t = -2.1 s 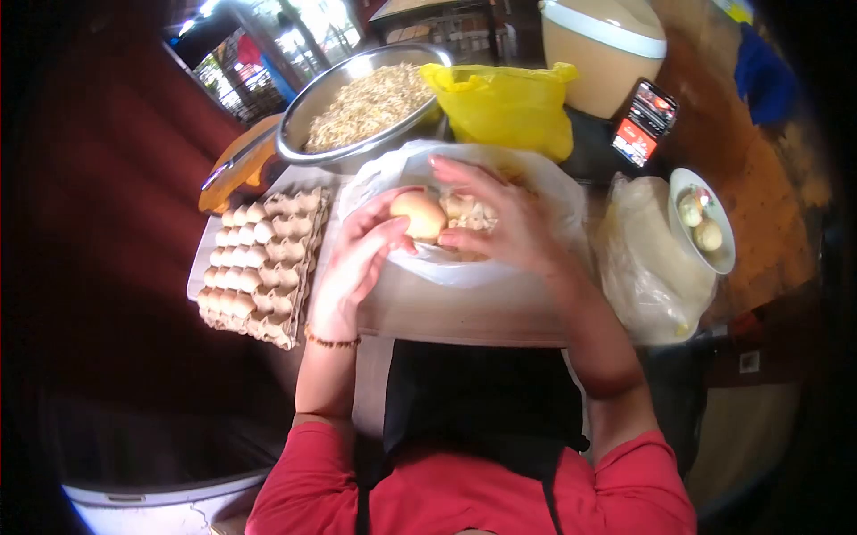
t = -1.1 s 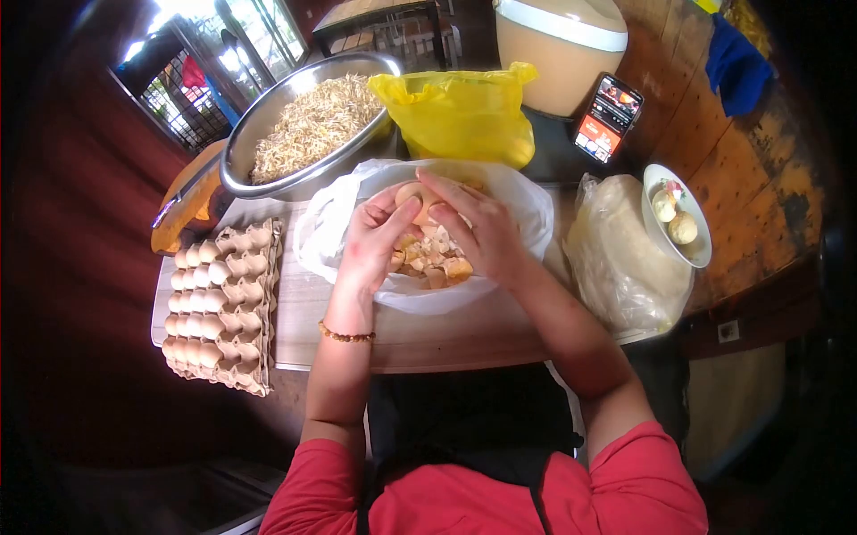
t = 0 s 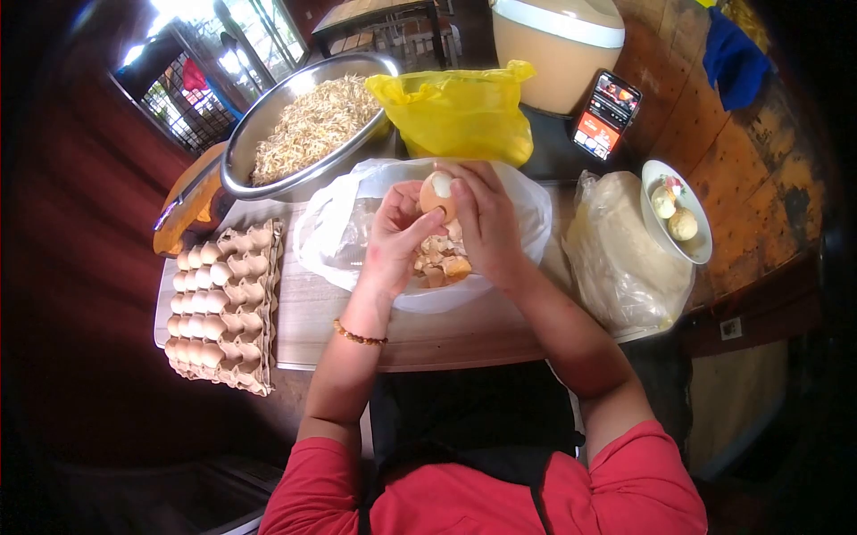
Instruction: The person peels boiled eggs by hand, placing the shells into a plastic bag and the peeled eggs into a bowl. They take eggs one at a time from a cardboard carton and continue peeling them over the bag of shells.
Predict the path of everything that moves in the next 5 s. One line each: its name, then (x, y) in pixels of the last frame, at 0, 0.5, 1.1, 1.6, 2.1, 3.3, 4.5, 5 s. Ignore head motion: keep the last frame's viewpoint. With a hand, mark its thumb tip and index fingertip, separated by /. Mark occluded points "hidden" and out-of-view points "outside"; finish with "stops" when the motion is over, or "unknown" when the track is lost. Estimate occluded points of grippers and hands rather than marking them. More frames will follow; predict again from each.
left hand: (437, 205)/(432, 183) (441, 209)/(434, 184) (429, 199)/(441, 182) (409, 190)/(434, 181) (404, 189)/(432, 179) (428, 209)/(439, 185) stops
right hand: (457, 180)/(444, 168) (462, 180)/(446, 171) (469, 177)/(464, 174) (469, 176)/(468, 175) (459, 178)/(452, 163) (473, 172)/(468, 167) (458, 180)/(455, 177) (462, 177)/(461, 175)

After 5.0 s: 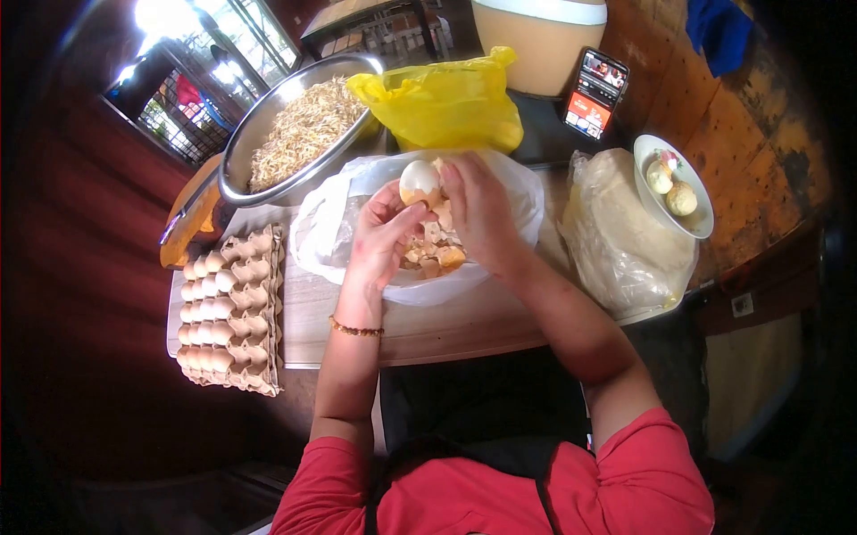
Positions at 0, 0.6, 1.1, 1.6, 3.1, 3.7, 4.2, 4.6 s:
left hand: (417, 204)/(421, 176) (422, 209)/(422, 176) (422, 209)/(425, 173) (434, 213)/(423, 174) (418, 190)/(421, 179) (406, 186)/(412, 175) (411, 189)/(417, 180) (418, 193)/(422, 171)
right hand: (445, 167)/(445, 164) (443, 171)/(443, 162) (453, 160)/(458, 164) (436, 173)/(442, 172) (432, 182)/(429, 171) (428, 181)/(427, 171) (433, 182)/(441, 174) (449, 167)/(455, 162)

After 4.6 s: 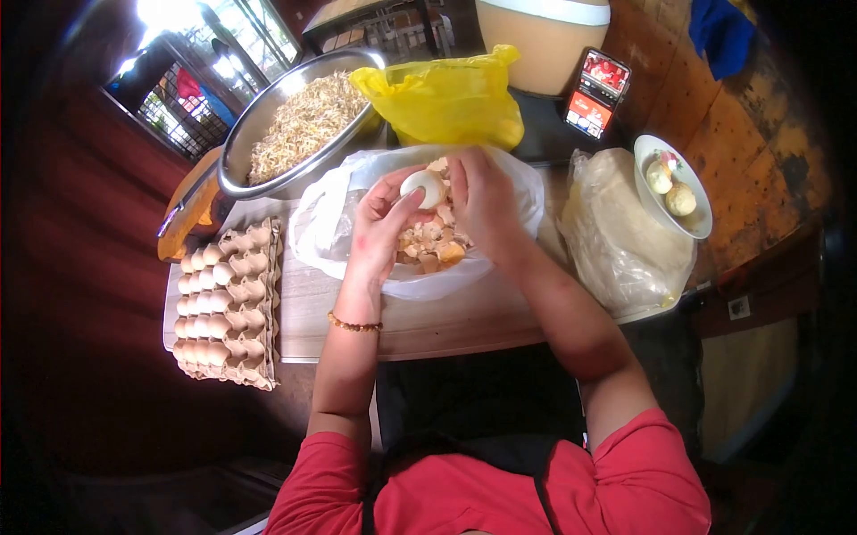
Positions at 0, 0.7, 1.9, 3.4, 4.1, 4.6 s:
brown boiled egg: (423, 190) (400, 178) (428, 188) (427, 193) stops
left hand: (418, 188)/(423, 166) (380, 172)/(396, 165) (416, 188)/(423, 171) (425, 193)/(426, 173) (419, 196)/(421, 168) (426, 199)/(429, 176)
right hand: (451, 162)/(456, 158) (414, 194)/(424, 162) (446, 169)/(447, 155) (437, 174)/(434, 164) stops

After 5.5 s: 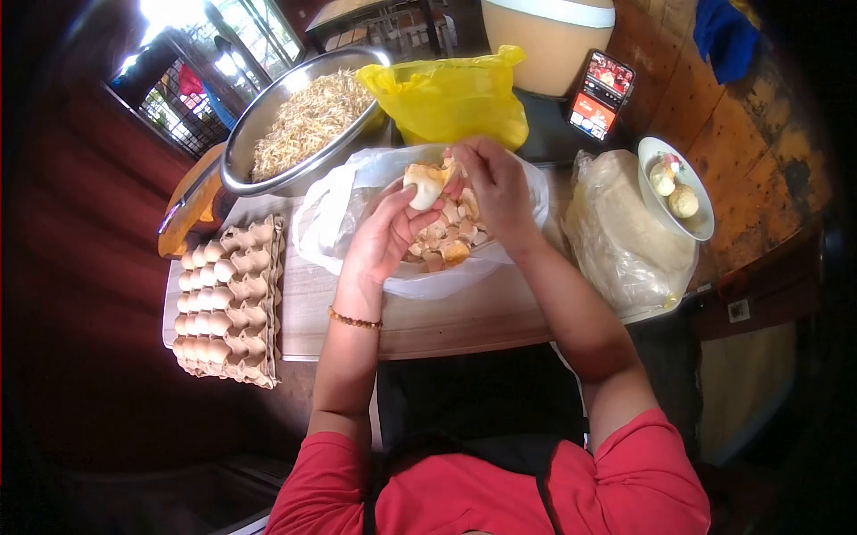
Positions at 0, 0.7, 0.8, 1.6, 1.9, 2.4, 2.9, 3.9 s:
brown boiled egg: (423, 186) (400, 176) (395, 176) (401, 180) (402, 182) (380, 172) (372, 14) hidden
left hand: (412, 186)/(428, 169) (378, 172)/(403, 164) (370, 170)/(401, 162) (385, 169)/(407, 164) (396, 172)/(409, 172) (353, 166)/(379, 158) outside/(378, 1) (269, 194)/(232, 181)
right hand: (460, 148)/(450, 154) (469, 139)/(457, 145) (470, 139)/(459, 144) (431, 175)/(433, 172) (433, 178)/(435, 178) (438, 178)/(441, 171) (421, 207)/(425, 192) (429, 189)/(438, 183)

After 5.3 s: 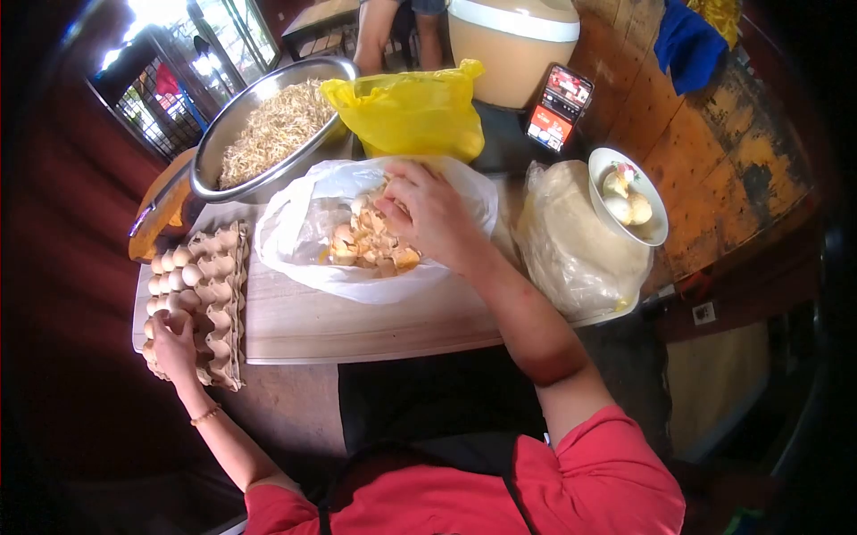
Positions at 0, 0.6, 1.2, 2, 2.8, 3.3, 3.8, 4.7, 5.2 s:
pale boiled egg: (175, 321) (299, 274) (374, 197) (365, 198) (358, 199) (367, 205) (361, 202) (374, 194) (364, 178)
left hand: (184, 317)/(164, 307) (308, 283)/(296, 248) (361, 190)/(385, 186) (348, 185)/(374, 184) (354, 188)/(375, 184) (361, 194)/(379, 189) (354, 187)/(368, 193) (374, 195)/(368, 176) (352, 190)/(354, 165)
right hand: (382, 202)/(393, 194) (337, 261)/(321, 206) (370, 215)/(367, 164) (363, 222)/(359, 167) (366, 203)/(359, 158) (386, 192)/(379, 173) (378, 188)/(374, 181) (392, 173)/(394, 177) (399, 168)/(397, 179)

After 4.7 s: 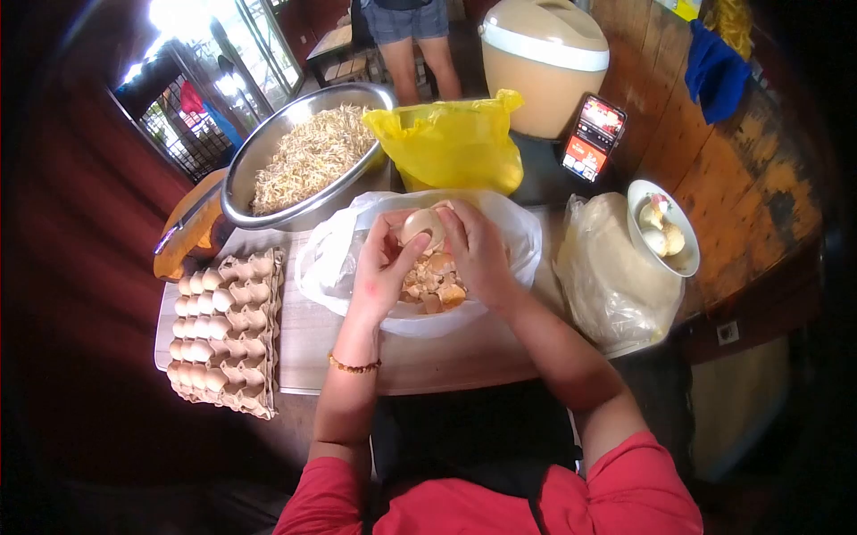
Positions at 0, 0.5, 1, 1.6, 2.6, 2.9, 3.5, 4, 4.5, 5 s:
pale boiled egg: (423, 230) (414, 214) (426, 222) (417, 216) (394, 219) (404, 211) (427, 232) (418, 227) (413, 220) (427, 242)
left hand: (423, 231)/(417, 211) (404, 226)/(403, 199) (440, 240)/(407, 208) (426, 237)/(401, 202) (404, 224)/(390, 202) (392, 218)/(401, 201) (434, 237)/(427, 208) (412, 226)/(419, 208) (388, 217)/(409, 205) (428, 236)/(429, 219)
right hand: (442, 209)/(442, 212) (449, 205)/(445, 214) (437, 212)/(436, 207) (457, 204)/(449, 201) (431, 238)/(435, 230) (423, 237)/(431, 220) (434, 220)/(435, 204) (453, 211)/(441, 202) (440, 216)/(433, 203) (439, 219)/(430, 213)

